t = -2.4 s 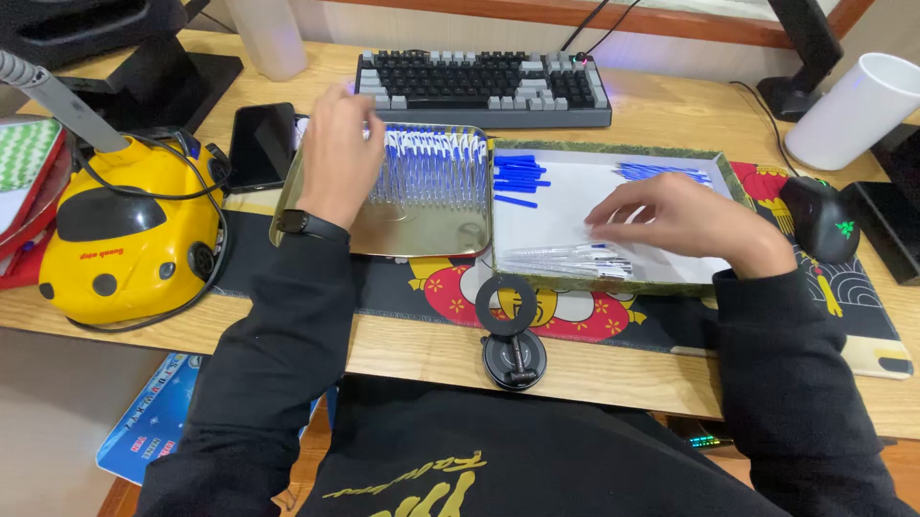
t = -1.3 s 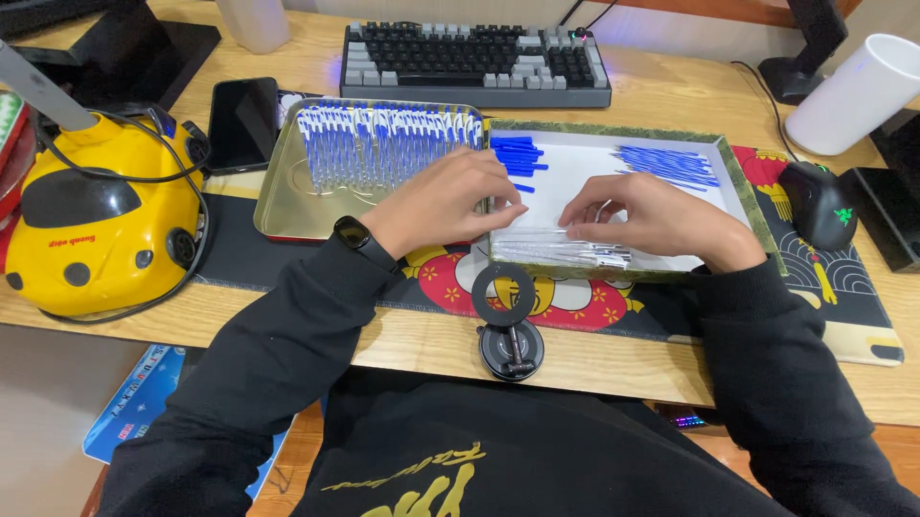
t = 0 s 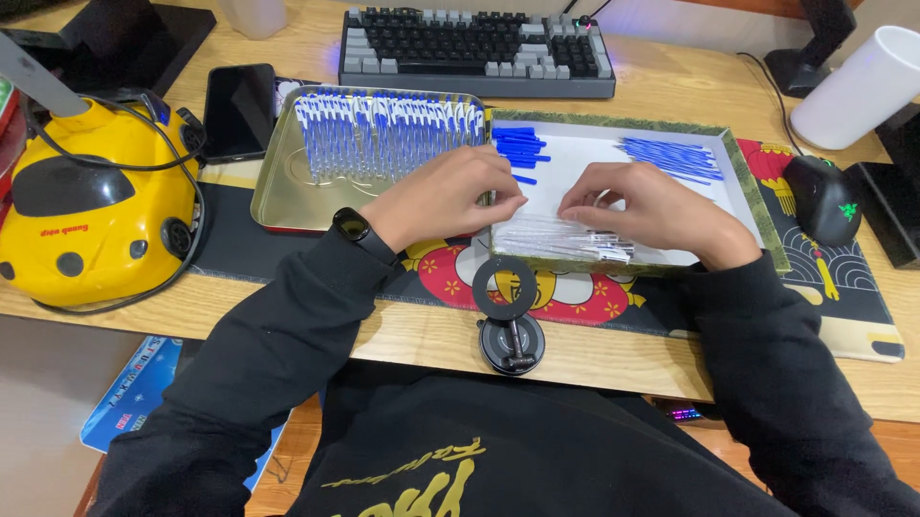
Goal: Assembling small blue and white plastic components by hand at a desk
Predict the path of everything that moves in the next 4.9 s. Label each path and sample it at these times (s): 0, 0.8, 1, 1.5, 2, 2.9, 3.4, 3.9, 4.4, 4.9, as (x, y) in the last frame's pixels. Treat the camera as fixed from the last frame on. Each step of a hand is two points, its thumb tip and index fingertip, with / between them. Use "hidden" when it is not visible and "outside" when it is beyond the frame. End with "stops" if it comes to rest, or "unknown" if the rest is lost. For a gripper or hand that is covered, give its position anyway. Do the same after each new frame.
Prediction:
clear pen barrel with white clip: hidden (572, 214) (571, 209) (571, 202) (564, 190) (572, 198) stops
left hand: (519, 201)/(517, 212) (520, 204)/(524, 211) (521, 204)/(525, 209) (525, 205)/(510, 215) (539, 191)/(535, 171) (537, 204)/(533, 199) stops
right hand: (571, 219)/(564, 216) (582, 215)/(581, 211) (584, 212)/(581, 206) (584, 208)/(593, 205) (580, 201)/(582, 194) (728, 264)/(721, 268) (740, 268)/(734, 273) stops

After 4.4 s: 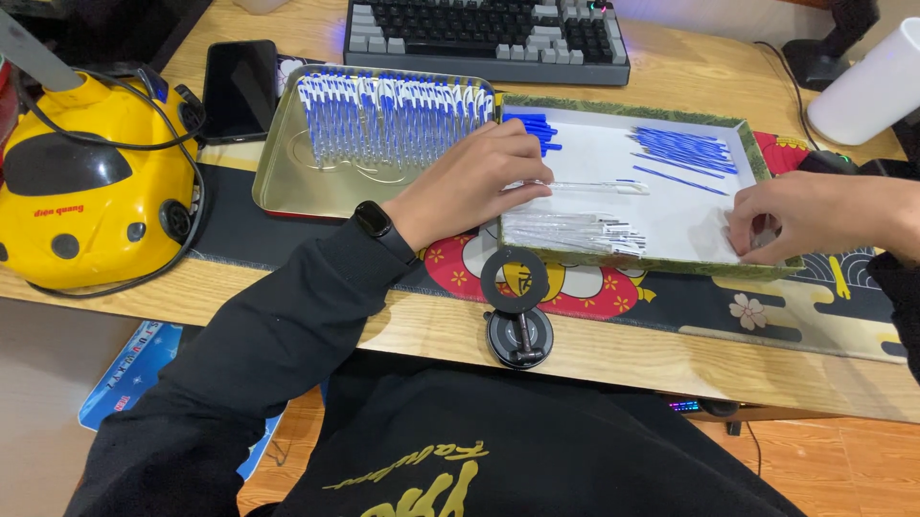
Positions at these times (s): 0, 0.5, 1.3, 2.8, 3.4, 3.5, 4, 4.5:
clear pen barrel with white clip: (582, 187) (581, 186) (581, 186) (586, 176) (594, 142) (594, 143) (588, 159) (585, 167)
left hand: (547, 194)/(544, 187) (547, 195)/(544, 188) (547, 193)/(543, 187) (547, 185)/(550, 174) (544, 159)/(555, 153) (544, 161)/(556, 154) (543, 173)/(557, 161) (543, 174)/(556, 168)
right hand: (748, 261)/(748, 261) (752, 262)/(747, 265) (753, 248)/(744, 258) (734, 213)/(732, 213) (705, 191)/(703, 192) (741, 216)/(733, 210) (759, 246)/(749, 250) (749, 260)/(752, 263)

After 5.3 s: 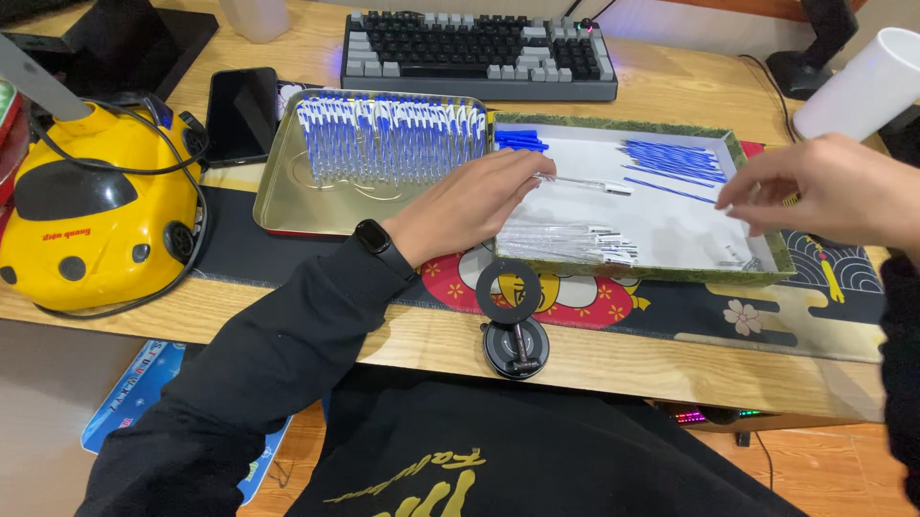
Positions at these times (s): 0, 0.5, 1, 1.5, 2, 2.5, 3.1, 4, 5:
clear pen barrel with white clip: (572, 181) (573, 157) (576, 158) (572, 165) (576, 167) (571, 152) (573, 157) stops
thin blue ink refill: (670, 191) (670, 191) (670, 191) (670, 191) (670, 191) (670, 191) (667, 188) (730, 110) (664, 146)
left hand: (534, 189)/(549, 179) (529, 176)/(541, 163) (529, 175)/(541, 164) (529, 180)/(541, 165) (530, 181)/(547, 168) (529, 175)/(534, 171) stops
right hand: (733, 218)/(723, 213) (634, 145)/(641, 148) (637, 152)/(633, 141) (635, 169)/(627, 160) (623, 181)/(616, 165) (677, 176)/(676, 168) (689, 190)/(687, 194) (706, 141)/(712, 136) (660, 182)/(657, 185)

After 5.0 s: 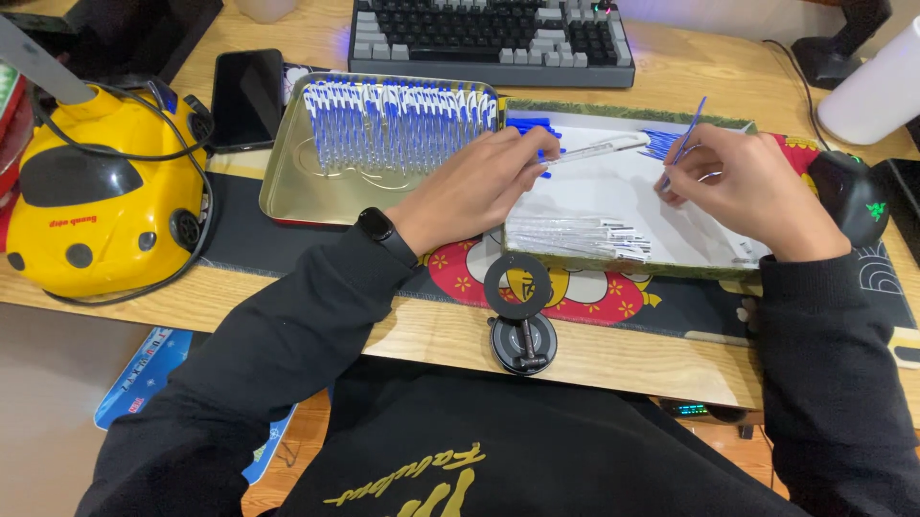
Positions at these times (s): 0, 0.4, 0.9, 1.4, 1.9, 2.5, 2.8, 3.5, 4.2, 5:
thin blue ink refill: (686, 138) (721, 93) (732, 93) (728, 106) (742, 108) (763, 109) (749, 113) (587, 138) (587, 142) (583, 147)
left hand: (539, 173)/(551, 159) (540, 169)/(551, 159) (540, 164)/(549, 156) (540, 164)/(549, 158) (537, 167)/(547, 160) (540, 164)/(550, 156) (546, 165)/(552, 158) (553, 166)/(557, 159) (549, 166)/(570, 152) (545, 170)/(565, 153)
right hand: (678, 175)/(675, 178) (673, 121)/(670, 115) (674, 117)/(682, 111) (667, 124)/(671, 123) (683, 115)/(682, 116) (706, 113)/(696, 119) (685, 117)/(678, 128) (597, 142)/(580, 131) (536, 178)/(537, 163) (540, 173)/(544, 156)

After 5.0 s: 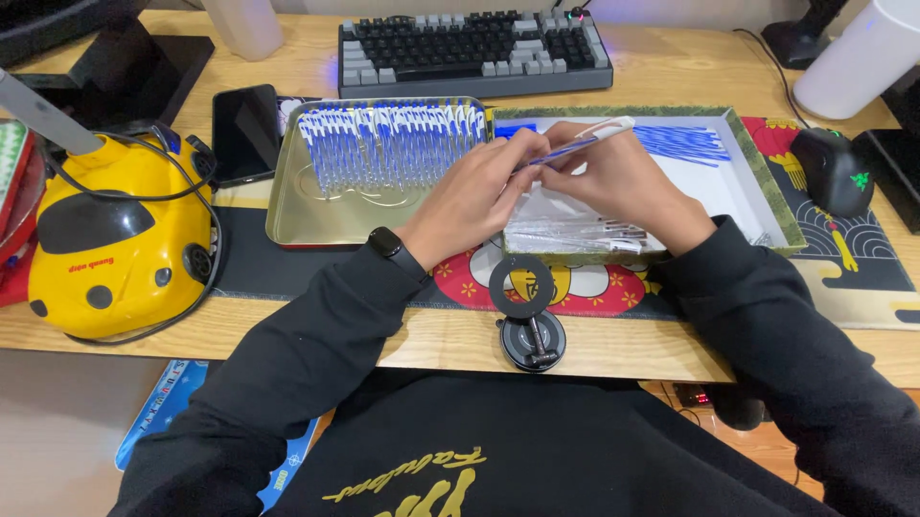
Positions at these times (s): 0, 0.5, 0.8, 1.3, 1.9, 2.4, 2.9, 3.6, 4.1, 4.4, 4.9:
clear pen barrel with white clip: (575, 144) (571, 122) (565, 127) (545, 125) (544, 118) (543, 125) (541, 134) (544, 133) (547, 145) stops
thin blue ink refill: (568, 148) (564, 125) (559, 130) (540, 127) (538, 120) (537, 127) (535, 136) hidden hidden hidden hidden
blue pen plunger: hidden hidden (592, 133) (645, 85) (644, 85) (625, 105) (610, 113) (601, 123) (589, 134) (588, 137) (590, 150)
left hand: (535, 173)/(551, 155) (527, 147)/(566, 114) (522, 154)/(558, 130) (511, 149)/(527, 127) (507, 145)/(520, 125) (502, 149)/(520, 125) (517, 149)/(521, 128) (529, 153)/(548, 115) (541, 160)/(550, 140) (540, 155)/(547, 138) (541, 165)/(552, 148)
right hand: (530, 176)/(532, 160) (566, 129)/(559, 125) (557, 144)/(554, 124) (609, 93)/(609, 88) (613, 80)/(611, 89) (599, 112)/(588, 105) (584, 119)/(578, 116) (573, 122)/(574, 133) (563, 136)/(565, 140) (561, 135)/(562, 147) (553, 152)/(569, 148)

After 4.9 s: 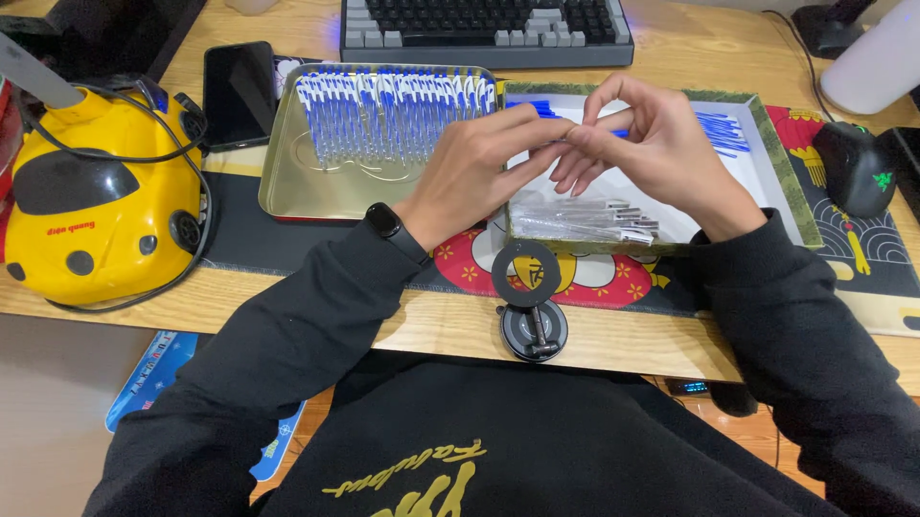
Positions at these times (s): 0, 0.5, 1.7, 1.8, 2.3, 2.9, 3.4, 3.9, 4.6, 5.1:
clear pen barrel with white clip: (564, 132) (563, 137) (562, 122) (562, 122) (458, 56) hidden hidden hidden hidden hidden
blue pen plunger: (611, 134) (592, 134) (571, 119) (573, 118) (468, 40) hidden hidden hidden hidden hidden
left hand: (557, 147)/(571, 129) (562, 144)/(576, 128) (560, 138)/(581, 95) (555, 134)/(574, 110) (453, 80)/(465, 42) (404, 115)/(413, 127) (403, 104)/(403, 122) (428, 112)/(421, 127) (459, 123)/(425, 107) (458, 115)/(440, 99)
right hand: (571, 133)/(589, 130) (610, 130)/(588, 138) (582, 121)/(568, 120) (583, 120)/(569, 114) (607, 115)/(594, 124) (577, 201)/(577, 206) (575, 202)/(571, 207) (576, 208)/(571, 212) (573, 210)/(575, 210) (583, 204)/(581, 203)

